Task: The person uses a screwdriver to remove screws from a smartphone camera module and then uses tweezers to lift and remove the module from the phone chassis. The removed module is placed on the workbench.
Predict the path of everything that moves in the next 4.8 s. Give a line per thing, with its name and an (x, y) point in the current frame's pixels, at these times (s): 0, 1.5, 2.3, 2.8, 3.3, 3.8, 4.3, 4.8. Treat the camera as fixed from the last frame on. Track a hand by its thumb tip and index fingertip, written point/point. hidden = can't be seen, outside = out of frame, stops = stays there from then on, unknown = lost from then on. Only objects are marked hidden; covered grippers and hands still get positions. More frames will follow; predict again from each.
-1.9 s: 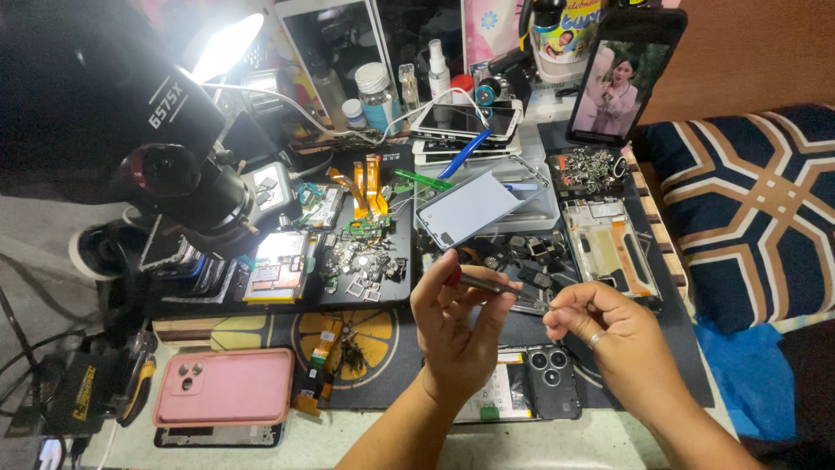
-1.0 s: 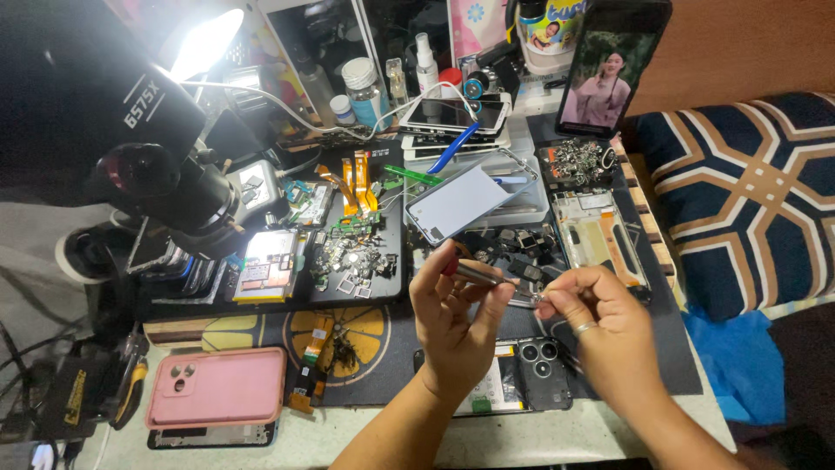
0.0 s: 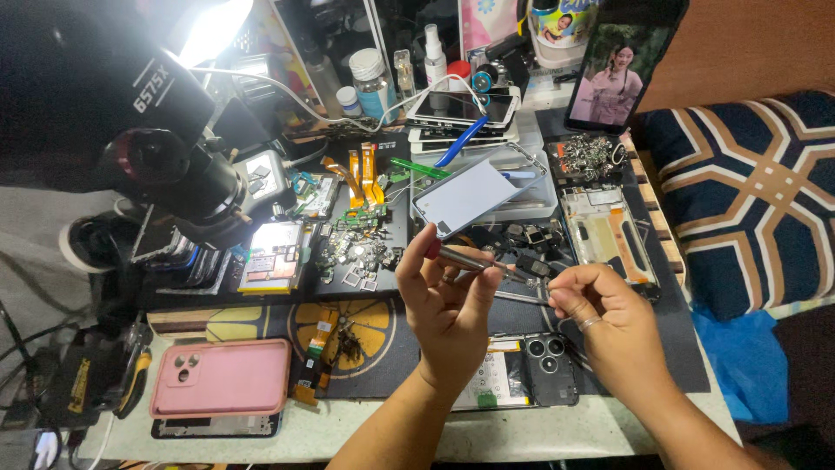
silver precision screwdriver with red cap: (476, 264) (489, 276) (483, 266) (486, 266) (521, 299) hidden hidden hidden
left hand: (492, 273)/(432, 231) (504, 287)/(445, 251) (503, 275)/(439, 232) (506, 276)/(442, 229) (530, 311)/(513, 264) (520, 339)/(523, 305) (533, 345)/(536, 307) (531, 344)/(542, 308)
right hand: (557, 293)/(553, 290) (554, 296)/(553, 292) (551, 296)/(550, 287) (553, 296)/(549, 285) (574, 386)/(566, 331) (561, 425)/(554, 363) stops

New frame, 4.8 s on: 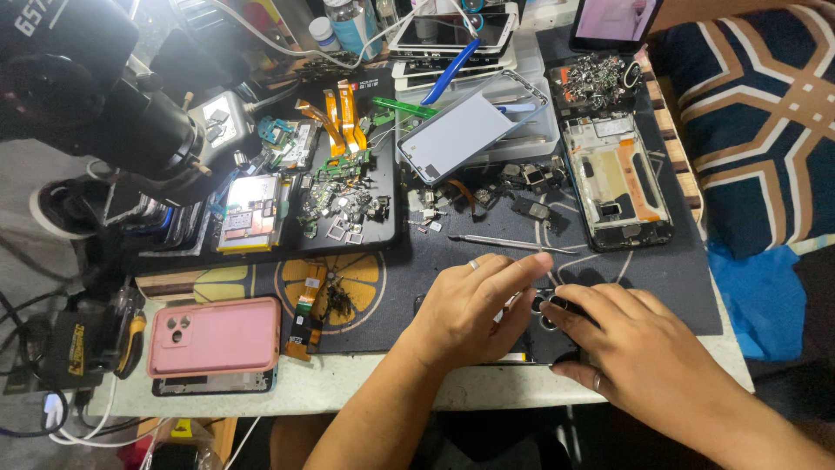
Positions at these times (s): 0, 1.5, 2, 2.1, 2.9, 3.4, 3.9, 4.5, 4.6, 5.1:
silver precision screwdriver with red cap: hidden (549, 280) (548, 280) (547, 280) (545, 287) (474, 244) (482, 249) (492, 253) (493, 255) (456, 243)
left hand: (528, 290)/(537, 251) (555, 281)/(573, 248) (553, 286)/(567, 260) (548, 288)/(563, 255) (539, 282)/(554, 249) (482, 249)/(433, 210) (492, 255)/(442, 214) (507, 263)/(458, 214) (508, 264)/(460, 215) (468, 249)/(408, 218)
right hand: (556, 375)/(551, 311) (558, 373)/(546, 308) (558, 373)/(547, 305) (558, 373)/(545, 307) (556, 368)/(545, 308) (558, 295)/(554, 264) (552, 281)/(548, 268) (561, 288)/(563, 283) (559, 286)/(567, 281) (571, 257)/(563, 258)

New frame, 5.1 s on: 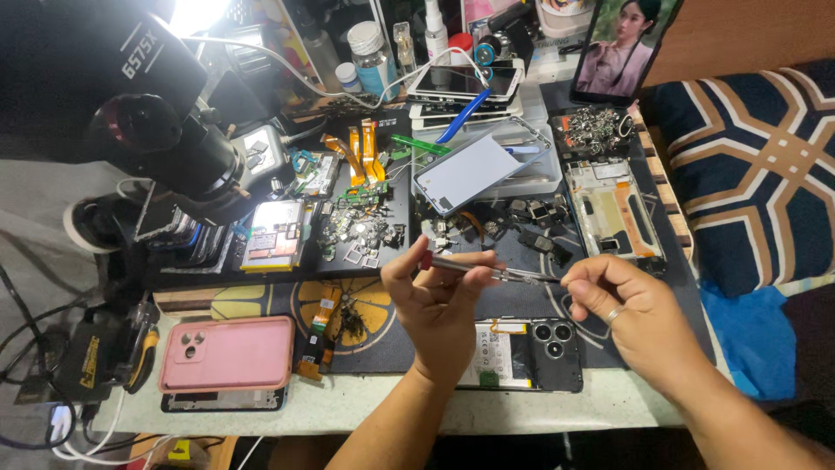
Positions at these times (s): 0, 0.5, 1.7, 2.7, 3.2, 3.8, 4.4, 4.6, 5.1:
silver precision screwdriver with red cap: (470, 268) (478, 275) (485, 279) (488, 267) (528, 291) (547, 299) (562, 309) (560, 301) hidden
left hand: (480, 274)/(427, 243) (491, 282)/(438, 257) (501, 286)/(445, 255) (502, 280)/(444, 239) (536, 307)/(509, 256) (550, 315)/(546, 270) (554, 318)/(567, 282) (562, 308)/(571, 271) (587, 329)/(593, 288)
right hand: (573, 285)/(565, 286) (563, 289)/(559, 290) (561, 294)/(559, 293) (574, 287)/(558, 281) (577, 352)/(581, 319) (574, 369)/(570, 322) (566, 361)/(570, 321) (560, 346)/(562, 316) (570, 345)/(574, 316)

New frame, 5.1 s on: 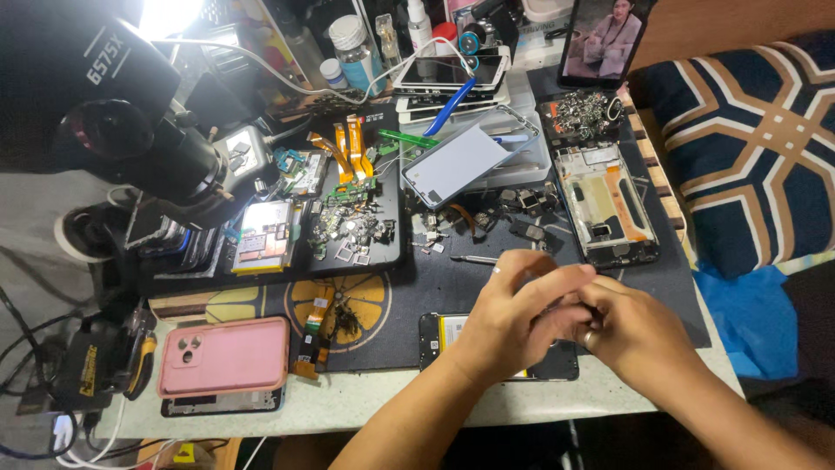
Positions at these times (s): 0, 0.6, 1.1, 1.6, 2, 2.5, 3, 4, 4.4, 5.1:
silver precision screwdriver with red cap: hidden hidden hidden hidden (485, 262) (485, 267) (483, 266) (473, 262) (447, 263) (479, 278)
left hand: (574, 315)/(577, 274) (567, 310)/(568, 276) (564, 315)/(587, 284) (549, 304)/(576, 282) (495, 262)/(452, 219) (496, 265)/(451, 232) (490, 255)/(449, 233) (475, 251)/(435, 233) (455, 260)/(405, 242) (488, 283)/(434, 265)
right hand: (564, 333)/(567, 303) (566, 336)/(579, 314) (554, 334)/(563, 307) (556, 327)/(553, 308) (547, 329)/(560, 308) (538, 308)/(539, 288) (542, 302)/(542, 283) (535, 296)/(543, 288) (558, 274)/(561, 270) (557, 277)/(557, 273)

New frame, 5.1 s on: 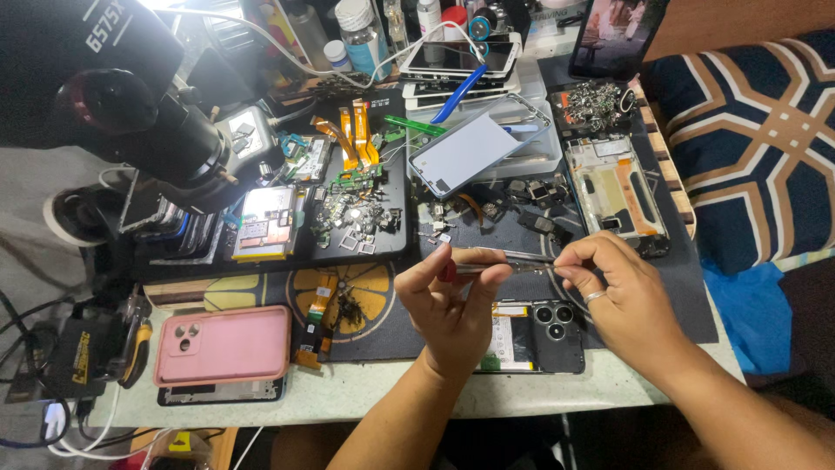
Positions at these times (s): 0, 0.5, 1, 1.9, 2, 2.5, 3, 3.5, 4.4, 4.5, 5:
silver precision screwdriver with red cap: (491, 268) (491, 268) (504, 262) (554, 285) (558, 286) (567, 286) hidden hidden hidden hidden hidden
left hand: (499, 273)/(446, 253) (503, 271)/(448, 252) (521, 270)/(471, 231) (569, 301)/(553, 252) (570, 301)/(558, 253) (574, 300)/(565, 258) (581, 303)/(579, 267) (604, 320)/(619, 287) (609, 329)/(612, 286) (603, 298)/(619, 268) (595, 290)/(604, 260)
right hand: (566, 269)/(566, 265) (563, 273)/(565, 263) (557, 280)/(562, 272) (578, 328)/(583, 299) (571, 331)/(577, 294) (564, 332)/(569, 297) (566, 336)/(568, 300) (564, 332)/(577, 304) (574, 329)/(577, 300) (565, 336)/(576, 308) (568, 337)/(579, 315)

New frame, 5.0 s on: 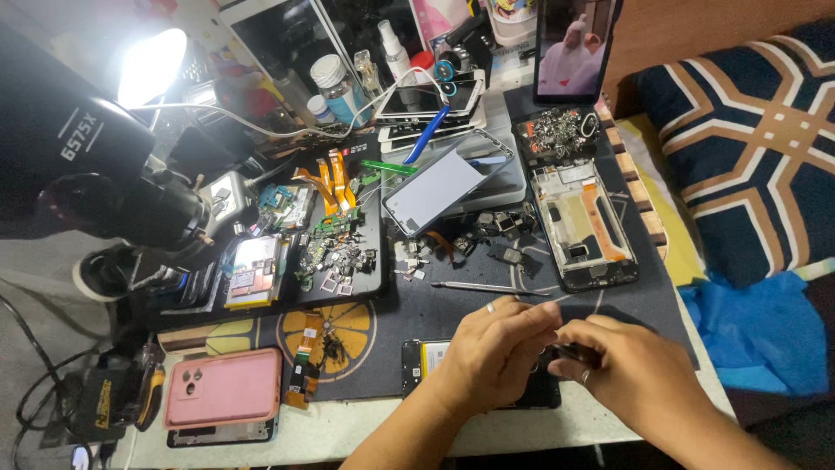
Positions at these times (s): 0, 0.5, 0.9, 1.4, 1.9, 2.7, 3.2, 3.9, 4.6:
silver precision screwdriver with red cap: hidden hidden (460, 288) (462, 294) (468, 296) (455, 291) (447, 289) (424, 292) (426, 293)
left hand: (553, 331)/(549, 304) (552, 355)/(561, 324) (478, 298)/(418, 264) (481, 295)/(419, 264) (486, 301)/(426, 272) (472, 295)/(409, 274) (460, 287)/(403, 260) (438, 294)/(371, 279) (442, 296)/(374, 285)
right hand: (550, 374)/(564, 349) (544, 369)/(563, 339) (545, 370)/(546, 340) (531, 338)/(530, 304) (528, 328)/(532, 312) (515, 316)/(520, 306) (519, 309)/(526, 299) (536, 286)/(528, 289) (532, 289)/(526, 291)

